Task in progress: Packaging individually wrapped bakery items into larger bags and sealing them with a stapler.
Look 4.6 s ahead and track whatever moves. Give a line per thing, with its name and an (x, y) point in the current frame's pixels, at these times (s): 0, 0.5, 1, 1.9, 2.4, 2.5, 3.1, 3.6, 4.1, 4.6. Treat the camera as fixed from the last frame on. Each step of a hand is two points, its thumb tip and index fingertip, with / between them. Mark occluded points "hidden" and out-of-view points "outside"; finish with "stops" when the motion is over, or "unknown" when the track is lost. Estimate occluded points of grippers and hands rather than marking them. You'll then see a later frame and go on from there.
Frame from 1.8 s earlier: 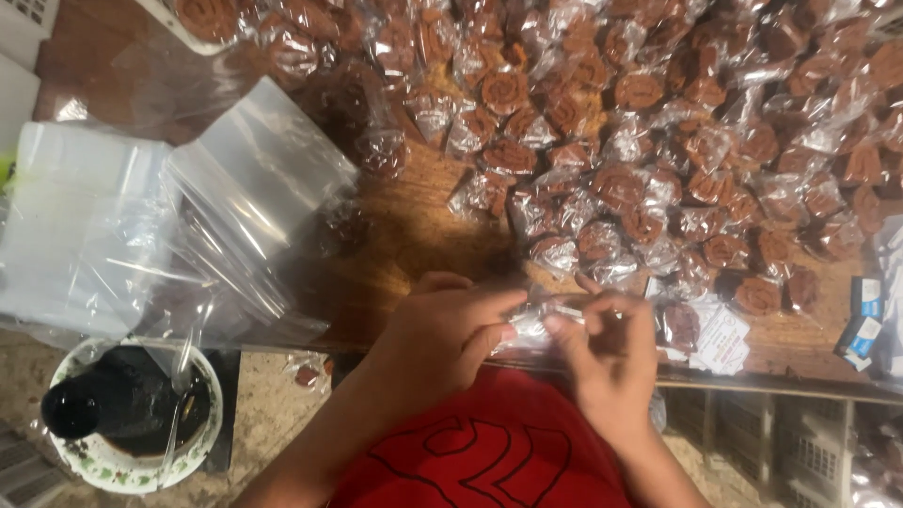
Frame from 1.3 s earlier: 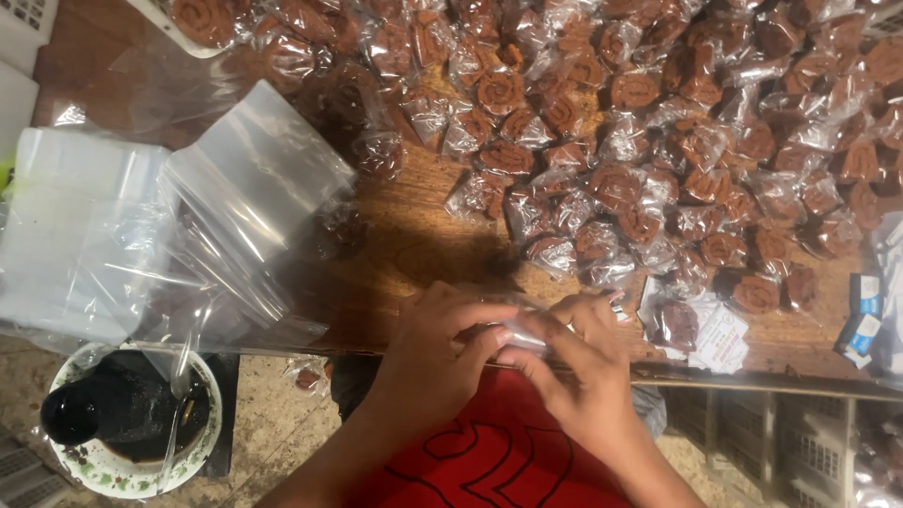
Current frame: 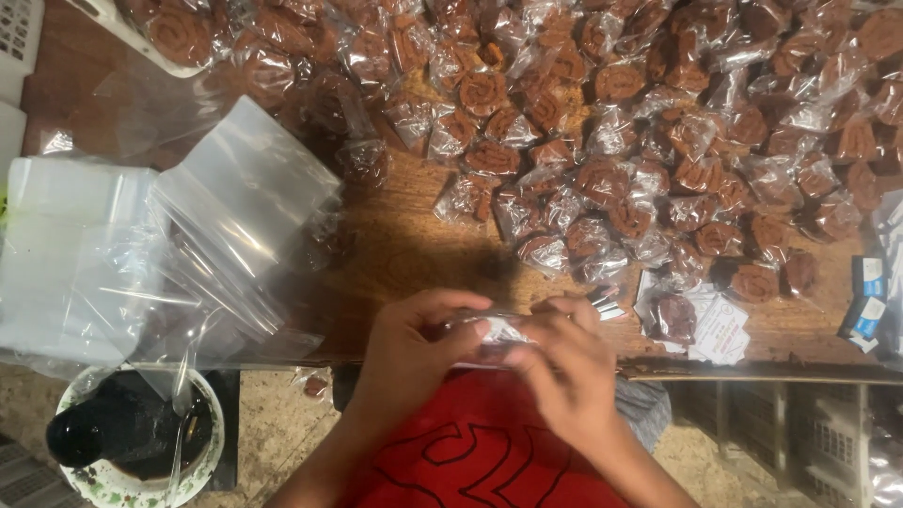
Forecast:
filled clear bag of cake rolls with white label: (494, 336) (493, 346) (498, 318) (504, 314) (502, 317) (496, 319) (477, 279) (683, 258) hidden hidden
small metal stapler: (607, 306) (607, 306) (584, 315) (555, 339) (547, 353) (553, 345) (546, 305) stops
left hand: (487, 332)/(492, 309) (494, 371)/(494, 350) (470, 327)/(474, 333) (503, 330)/(498, 333) (497, 343)/(486, 335) (504, 353)/(490, 318) (499, 276)/(469, 265) (571, 350)/(569, 276) (324, 253)/(307, 224) (273, 241)/(278, 242)
right hand: (515, 348)/(514, 332) (504, 364)/(508, 359) (607, 316)/(596, 303) (524, 352)/(525, 321) (506, 359)/(512, 332) (520, 361)/(524, 324) (574, 314)/(583, 271) (734, 291)/(734, 271) unknown

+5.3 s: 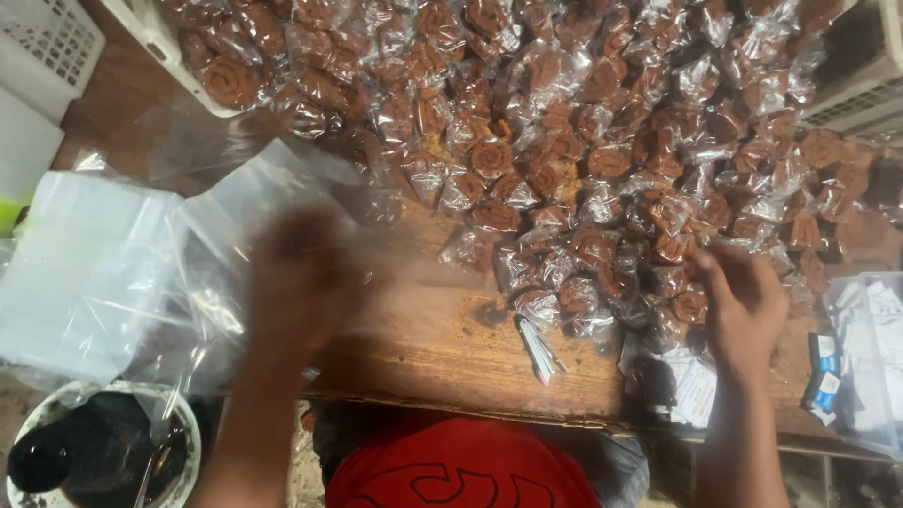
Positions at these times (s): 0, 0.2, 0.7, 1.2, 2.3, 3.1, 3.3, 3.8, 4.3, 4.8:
large clear plastic bag: (339, 247) (466, 317) (501, 290) (493, 273) (445, 344) (343, 358) (381, 394) (381, 367) stops
wrapped brown cake roll: (536, 306) (536, 306) (536, 306) (536, 306) (536, 306) (484, 334) (458, 315) (448, 334) stops
wrapped brown cake roll: hidden hidden hidden hidden hidden hidden hidden hidden (432, 135) (461, 296)
left hand: (329, 237)/(337, 242) (441, 247)/(441, 253) (474, 246)/(468, 259) (471, 242)/(457, 260) (450, 249)/(443, 254) (288, 317)/(289, 339) (348, 360)/(329, 379) (338, 334)/(327, 363) (335, 332)/(328, 360) (343, 334)/(329, 357)
right hand: (701, 256)/(709, 247) (670, 181)/(676, 176) outside/(783, 3) (736, 34)/(743, 26) (597, 194)/(642, 160) (471, 364)/(486, 319) (466, 339)/(463, 299) (443, 195)/(464, 195) (432, 135)/(443, 116) (459, 318)/(466, 295)

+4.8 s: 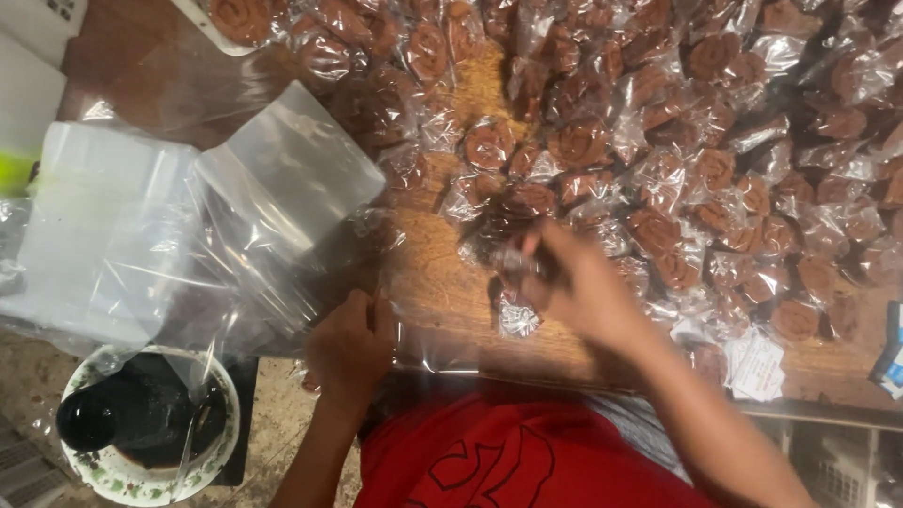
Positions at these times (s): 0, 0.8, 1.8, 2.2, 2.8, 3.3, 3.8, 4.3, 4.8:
large clear plastic bag: (430, 339) (445, 339) (476, 347) (488, 349) (491, 341) stops
wrapped brown cake roll: (518, 313) (513, 308) (568, 317) (504, 345) (517, 337) stops
wrapped brown cake roll: (516, 260) (503, 294) (552, 286) (478, 318) (446, 308) stops
wrapped brown cake roll: hidden hidden hidden hidden hidden hidden hidden (726, 214) (554, 234)
left hand: (383, 300)/(370, 324) (406, 300)/(408, 280) (462, 304)/(455, 322) (498, 346)/(485, 285) (460, 325)/(465, 286) (451, 318)/(465, 284) stops
right hand: (515, 283)/(522, 258) (498, 341)/(512, 328) (564, 313)/(564, 265) (502, 343)/(489, 331) (538, 289)/(540, 284) (785, 214)/(787, 180) (706, 216)/(727, 177) (700, 211)/(717, 192) (526, 242)/(532, 199)

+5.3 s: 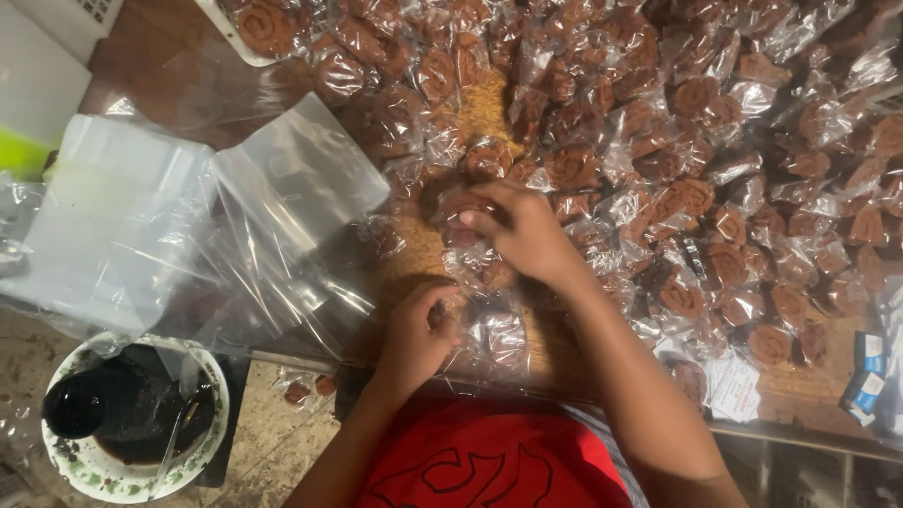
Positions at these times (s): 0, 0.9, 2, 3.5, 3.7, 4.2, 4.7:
large clear plastic bag: (484, 344) (485, 346) (454, 349) (467, 281) (470, 278) (473, 283) (480, 280)
wrapped brown cake roll: (504, 339) (505, 341) (490, 367) (491, 257) (489, 251) (502, 257) (497, 257)
wrapped brown cake roll: (440, 316) (448, 321) hidden (468, 302) (490, 292) (501, 302) (507, 299)
wrapped brown cake roll: (468, 216) (497, 255) (483, 305) (523, 301) (523, 297) (532, 303) (532, 304)
left hand: (446, 321)/(454, 292) (455, 324)/(465, 299) (450, 303)/(450, 283) (462, 328)/(461, 275) (455, 311)/(470, 290) (497, 284)/(484, 253) (498, 289)/(483, 240)
right hand: (461, 226)/(464, 203) (478, 280)/(473, 265) (468, 322)/(466, 297) (493, 311)/(511, 292) (481, 328)/(510, 283) (485, 324)/(518, 309) (493, 318)/(523, 273)

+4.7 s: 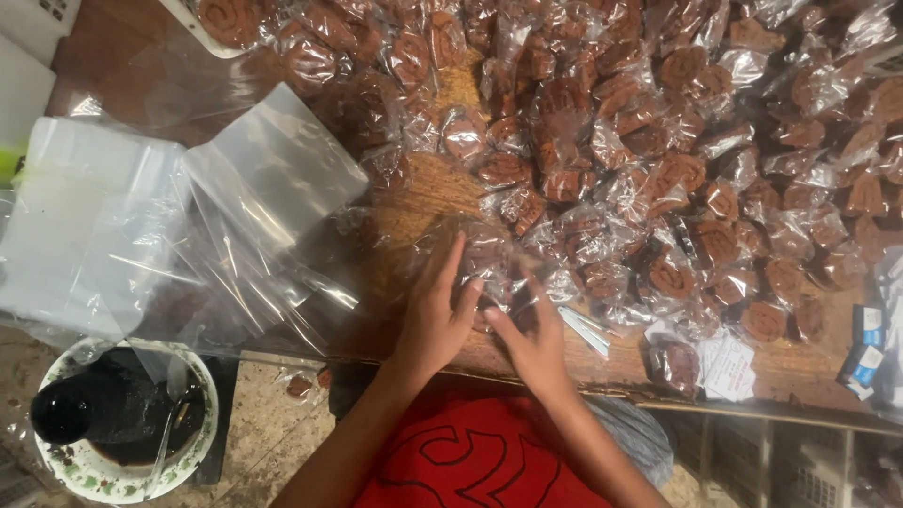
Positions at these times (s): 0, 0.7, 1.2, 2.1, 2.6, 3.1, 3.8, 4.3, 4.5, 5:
large clear plastic bag: (466, 271) (438, 272) (419, 266) (430, 267) (427, 263) (410, 269) (403, 263) (417, 269) (420, 265) (410, 264)
wrapped brown cake roll: (483, 247) (432, 247) (414, 238) (416, 241) (417, 236) hidden hidden hidden hidden hidden
wrapped brown cake roll: hidden (446, 37) (446, 37) (449, 35) (486, 99) (450, 182) (610, 295) (567, 334) (533, 326) (504, 302)
left hand: (484, 279)/(468, 230) (462, 289)/(458, 237) (451, 288)/(440, 231) (448, 295)/(443, 234) (442, 291)/(443, 233) (469, 308)/(479, 269) (476, 322)/(473, 300) (445, 317)/(465, 318) (441, 314)/(456, 321) (456, 322)/(477, 260)
right hand: (480, 309)/(510, 262) (497, 159)/(500, 127) (476, 174)/(496, 135) (471, 83)/(429, 38) (459, 132)/(466, 88) (431, 203)/(422, 169) (612, 295)/(627, 277) (569, 359)/(570, 332) (537, 352)/(528, 332) (492, 316)/(499, 291)

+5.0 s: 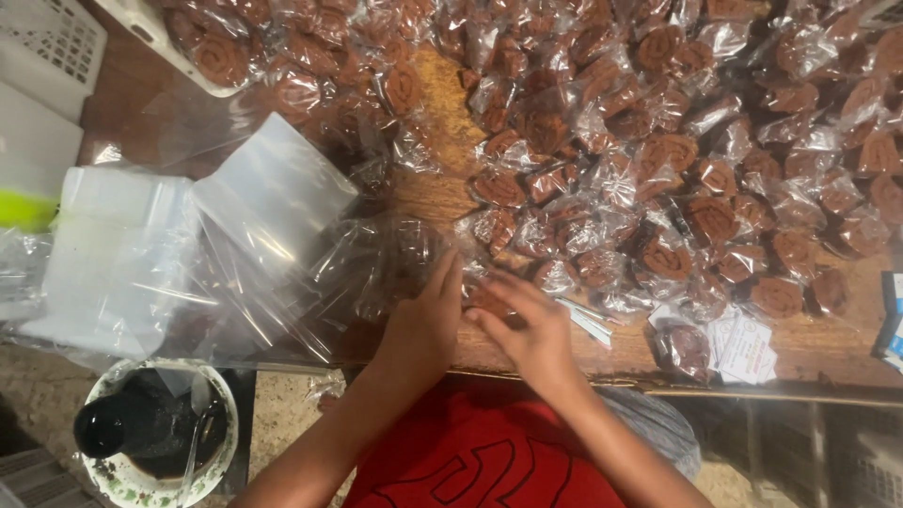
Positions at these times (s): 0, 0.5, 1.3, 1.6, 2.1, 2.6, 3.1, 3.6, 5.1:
large clear plastic bag: (395, 271) (401, 288) (452, 316) (461, 328) (472, 324) (470, 318) (466, 317) (503, 314) (475, 308)
wrapped brown cake roll: (490, 299) (476, 310) (457, 325) (460, 337) (473, 336) (469, 309) hidden hidden hidden
left hand: (445, 323)/(460, 261) (472, 359)/(513, 291) (417, 291)/(403, 258) (438, 304)/(415, 255) (465, 318)/(426, 257) (471, 328)/(446, 265) (487, 337)/(468, 270) (489, 317)/(480, 267) (437, 316)/(447, 281)
right hand: (475, 313)/(480, 288) (478, 319)/(470, 307) (460, 317)/(450, 298) (455, 331)/(439, 302) (469, 329)/(456, 301) (463, 336)/(475, 292) (468, 332)/(459, 321) (587, 322)/(546, 300) (632, 178)/(644, 158)

